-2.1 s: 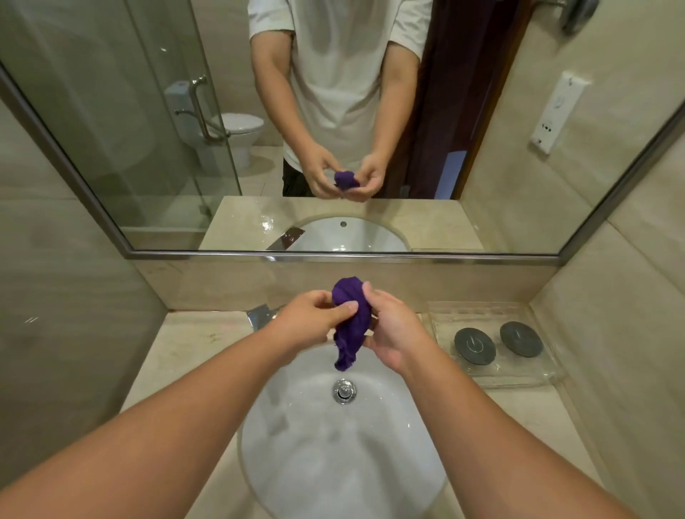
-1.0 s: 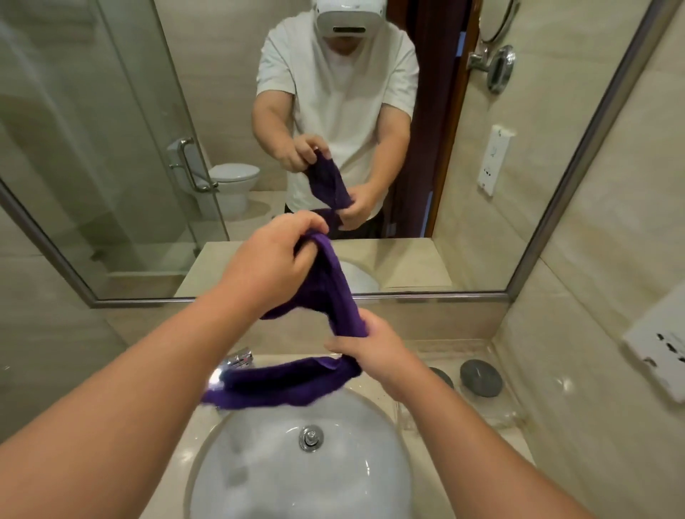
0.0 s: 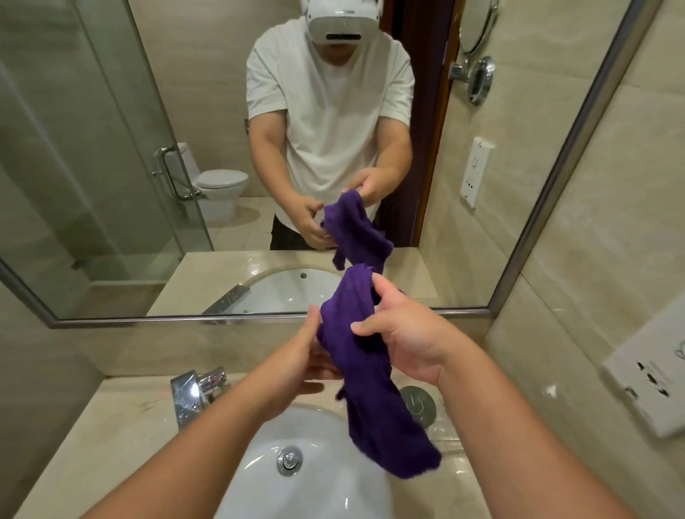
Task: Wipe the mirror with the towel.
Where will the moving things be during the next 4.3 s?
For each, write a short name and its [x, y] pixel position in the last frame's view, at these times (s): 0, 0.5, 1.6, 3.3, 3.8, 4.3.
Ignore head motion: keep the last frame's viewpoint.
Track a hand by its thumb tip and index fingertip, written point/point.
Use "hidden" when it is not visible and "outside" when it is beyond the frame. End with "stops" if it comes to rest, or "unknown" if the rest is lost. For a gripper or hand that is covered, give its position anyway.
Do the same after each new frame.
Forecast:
purple towel: [369, 369] [356, 340] [355, 279] hidden hidden [358, 233]
left hand: [321, 306]/[351, 358] [287, 299]/[279, 303] [293, 280]/[329, 295] unknown
right hand: [350, 332]/[342, 280] [385, 324]/[425, 286] [382, 246]/[373, 261] unknown

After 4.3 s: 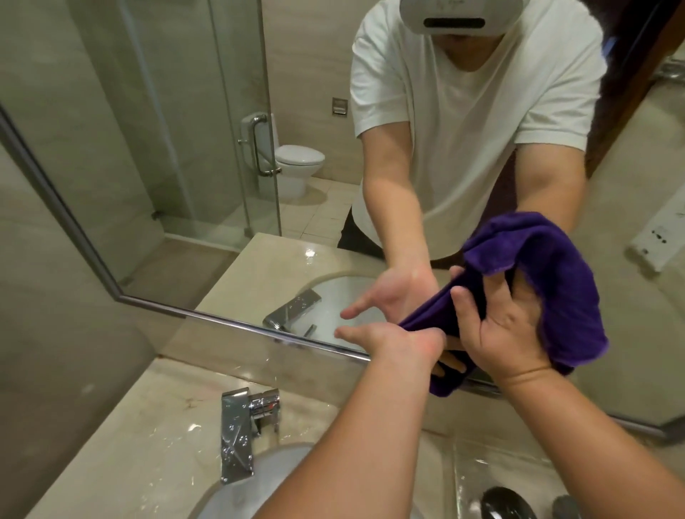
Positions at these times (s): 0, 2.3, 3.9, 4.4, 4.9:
purple towel: [519, 294] [229, 244] [589, 407] [520, 351] [347, 316]
left hand: [324, 301]/[380, 335] [150, 261]/[164, 242] unknown
right hand: [460, 280]/[482, 243] [169, 253]/[168, 228] [606, 393]/[643, 415] [475, 338]/[526, 321] [322, 335]/[330, 289]

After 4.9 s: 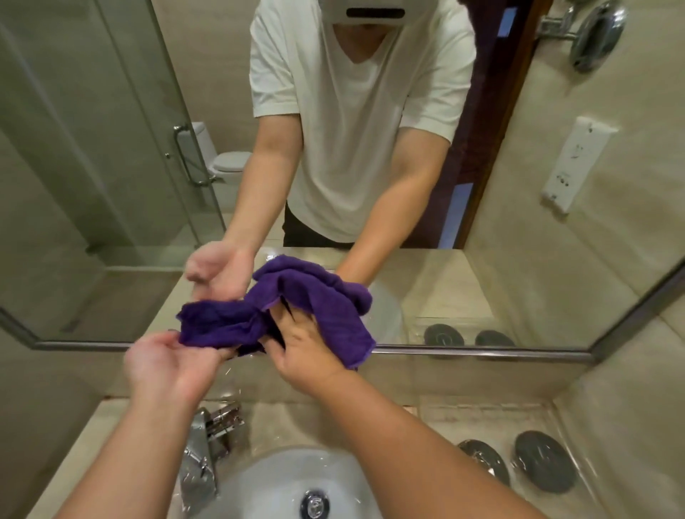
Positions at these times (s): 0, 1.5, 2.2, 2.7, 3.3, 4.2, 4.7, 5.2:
purple towel: [287, 310] [423, 347] [194, 352] [130, 348] [103, 280] outside outside [266, 58]
left hand: [220, 332]/[214, 312] [420, 321]/[339, 324] [158, 351]/[118, 336] [90, 347]/[62, 334] [25, 292]/[1, 290] outside outside [232, 19]/outside
right hand: [263, 336]/[264, 287] [445, 334]/[487, 348] [201, 344]/[260, 347] [131, 362]/[196, 332] [85, 306]/[101, 234] [24, 103]/outside outside [271, 59]/outside

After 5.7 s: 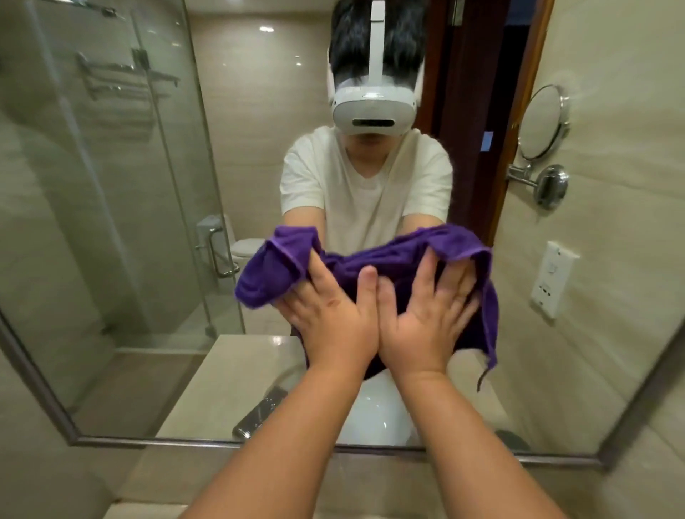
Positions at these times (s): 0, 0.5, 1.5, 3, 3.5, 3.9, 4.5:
purple towel: [375, 284] [505, 256] [632, 196] [421, 426] [404, 265] [402, 381] [526, 460]
left hand: [364, 267]/[299, 246] [511, 236]/[447, 194] [651, 175]/[573, 129] [410, 407]/[340, 404] [371, 225]/[284, 235] [384, 354]/[313, 355] [535, 455]/[447, 441]
right hand: [380, 280]/[430, 244] [515, 248]/[579, 215] [655, 178]/outside [433, 429]/[472, 401] [410, 254]/[452, 208] [413, 377]/[443, 343] [545, 453]/[589, 451]

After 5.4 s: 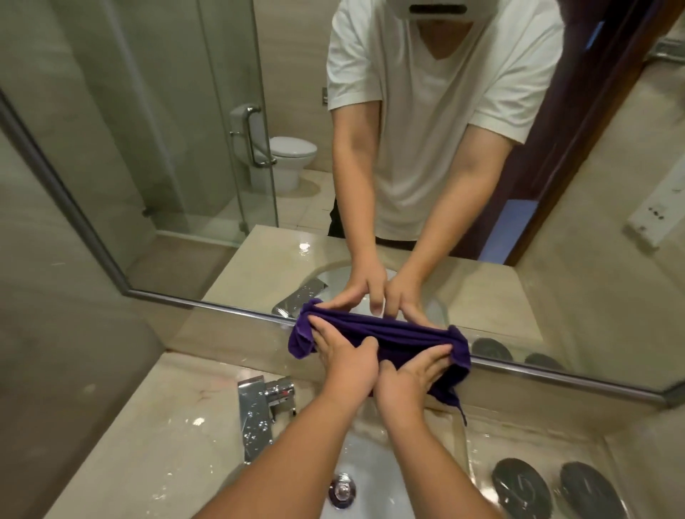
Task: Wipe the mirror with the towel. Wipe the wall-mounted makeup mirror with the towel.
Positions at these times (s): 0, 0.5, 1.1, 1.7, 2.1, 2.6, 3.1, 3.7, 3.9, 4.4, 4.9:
purple towel: [383, 348] [225, 318] [193, 355] [291, 465] outside hidden hidden hidden hidden hidden hidden
left hand: [368, 340]/[307, 316] [202, 305]/[152, 287] [170, 330]/[169, 324] [283, 368]/[281, 330] outside unknown
right hand: [383, 365]/[448, 348] [213, 348]/[277, 312] [213, 341]/[229, 316] [352, 417]/[363, 406] outside unknown

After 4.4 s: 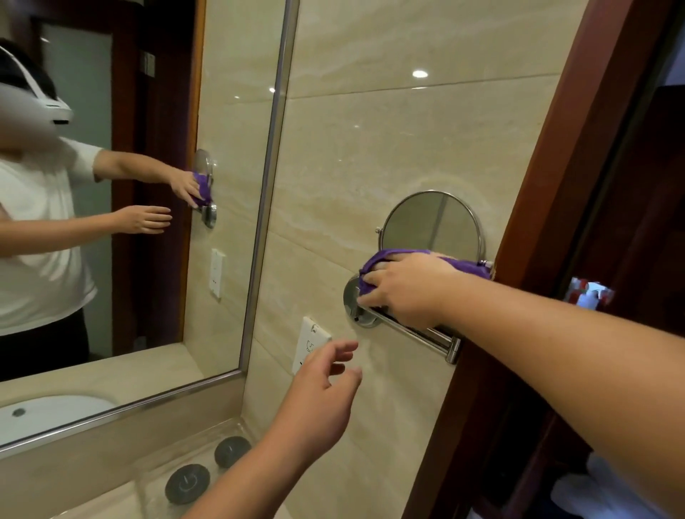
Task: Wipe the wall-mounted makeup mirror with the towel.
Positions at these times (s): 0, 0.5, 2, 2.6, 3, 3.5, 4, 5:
purple towel: [423, 270] [444, 219] [382, 310] [448, 322] [416, 290] [411, 264] [428, 242] [428, 258]
left hand: [356, 362]/[362, 340] [339, 362]/[344, 339] [357, 392]/[368, 368] [373, 391]/[379, 364] [380, 385]/[386, 355] [356, 376]/[351, 335] [348, 387]/[334, 338] [331, 414]/[313, 364]
right hand: [386, 299]/[352, 290] [420, 246]/[401, 203] [364, 339]/[340, 307] [442, 316]/[437, 311] [384, 298]/[366, 263] [377, 265]/[363, 230] [399, 236]/[375, 201] [403, 250]/[386, 208]

